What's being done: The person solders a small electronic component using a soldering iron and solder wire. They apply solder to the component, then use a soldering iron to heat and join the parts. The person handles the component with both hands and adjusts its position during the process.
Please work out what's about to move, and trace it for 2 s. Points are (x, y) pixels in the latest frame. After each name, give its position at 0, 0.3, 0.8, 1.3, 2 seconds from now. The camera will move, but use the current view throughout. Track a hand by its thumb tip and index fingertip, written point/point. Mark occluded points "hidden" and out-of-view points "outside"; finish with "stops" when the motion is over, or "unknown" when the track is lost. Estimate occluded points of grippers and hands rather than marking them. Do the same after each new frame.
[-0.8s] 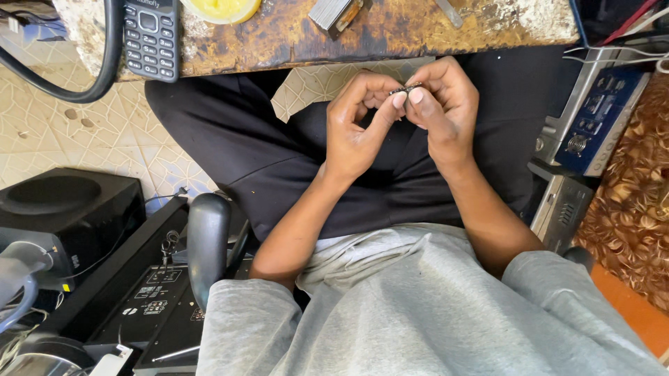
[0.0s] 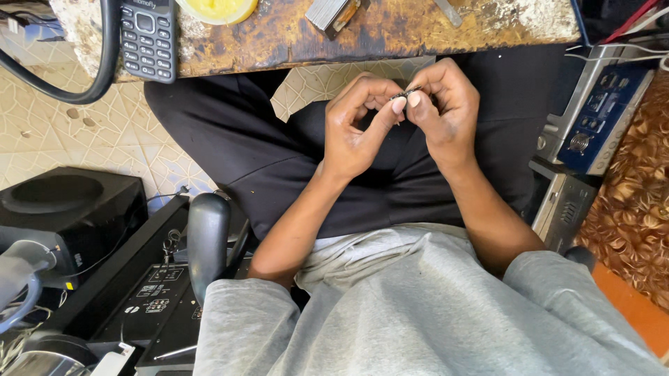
left hand: (401, 100)/(401, 103) (400, 95)/(400, 95) (396, 92)/(397, 88) stops

